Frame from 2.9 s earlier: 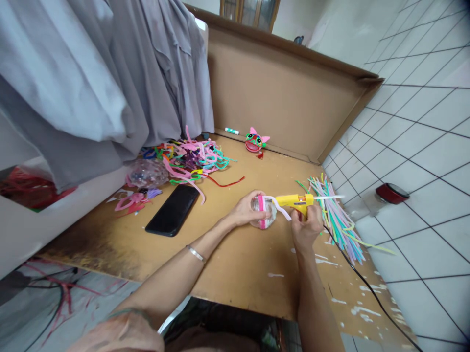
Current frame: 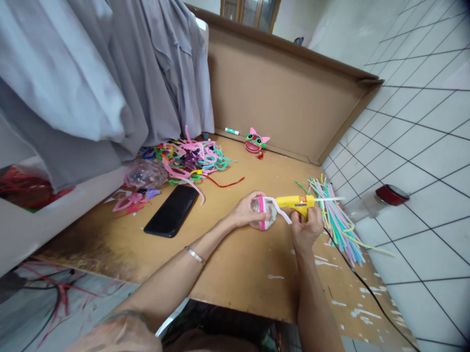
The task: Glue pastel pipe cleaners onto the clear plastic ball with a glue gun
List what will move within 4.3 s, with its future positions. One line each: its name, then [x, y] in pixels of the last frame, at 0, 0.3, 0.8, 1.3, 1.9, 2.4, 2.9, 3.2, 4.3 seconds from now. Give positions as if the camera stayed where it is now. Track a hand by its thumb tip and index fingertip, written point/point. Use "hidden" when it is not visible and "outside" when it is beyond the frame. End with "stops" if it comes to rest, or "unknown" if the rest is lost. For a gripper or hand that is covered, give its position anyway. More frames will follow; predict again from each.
yellow glue gun: [298, 202] [300, 203] [300, 203] [311, 206] [301, 210] [308, 215] stops
pale pink pipe cleaner: [278, 207] [278, 208] [278, 207] [277, 209] [278, 207] [286, 214] [286, 222] stops
right hand: [300, 212]/[301, 218] [300, 212]/[301, 218] [298, 211]/[301, 215] [304, 210]/[317, 212] [295, 211]/[303, 201] [280, 209]/[271, 202] [277, 215]/[272, 208] [276, 216]/[270, 211] [273, 217]/[266, 215]

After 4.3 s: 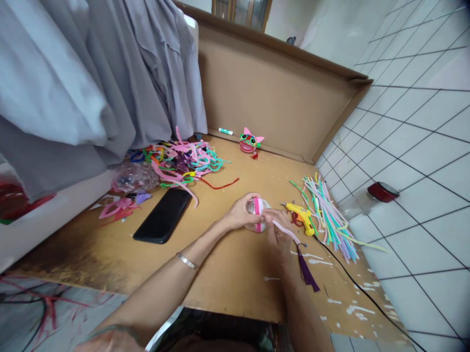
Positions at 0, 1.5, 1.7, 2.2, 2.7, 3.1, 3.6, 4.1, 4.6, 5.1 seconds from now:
pale pink pipe cleaner: [279, 226] [279, 225] [279, 225] [280, 224] [279, 227] [267, 215] [274, 224] [281, 224] stops
right hand: [268, 218]/[261, 216] [268, 217]/[262, 216] [269, 217]/[262, 216] [269, 217]/[263, 216] [268, 216]/[264, 213] [269, 216]/[268, 206] [268, 218]/[268, 217] [270, 216]/[267, 216] [273, 220]/[270, 223] [276, 224]/[274, 218]

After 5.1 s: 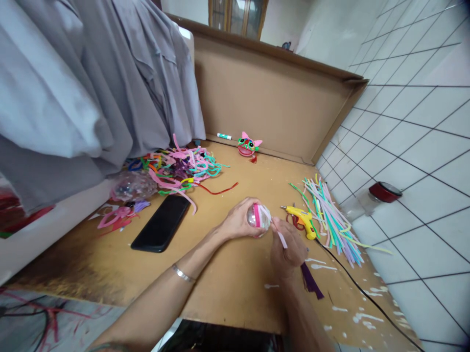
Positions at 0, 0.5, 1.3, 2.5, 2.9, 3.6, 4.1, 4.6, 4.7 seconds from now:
yellow glue gun: [302, 217] [302, 217] [302, 217] [301, 215] [301, 214] [294, 210] [290, 209] stops
pale pink pipe cleaner: [278, 232] [266, 209] [263, 229] [262, 212] [259, 208] [258, 211] [260, 210] stops
right hand: [275, 229]/[272, 223] [293, 227]/[296, 210] [274, 217]/[266, 211] [297, 217]/[311, 220] [299, 216]/[308, 219] [293, 216]/[296, 217] stops

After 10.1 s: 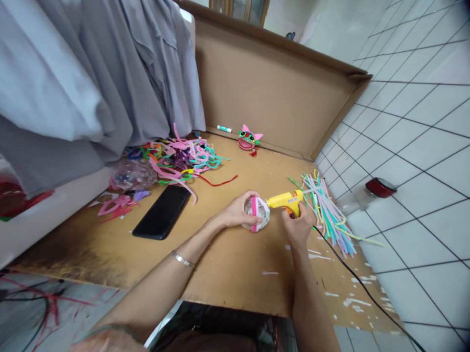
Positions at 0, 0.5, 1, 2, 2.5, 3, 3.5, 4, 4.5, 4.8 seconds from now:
yellow glue gun: [289, 200] [300, 200] [300, 207] [301, 211] stops
pale pink pipe cleaner: [264, 205] [264, 205] [265, 201] [282, 216] [278, 219] [275, 221] stops
right hand: [287, 210]/[290, 210] [294, 205]/[307, 207] [298, 209]/[307, 211] [272, 212]/[267, 209] [267, 215]/[263, 212] stops

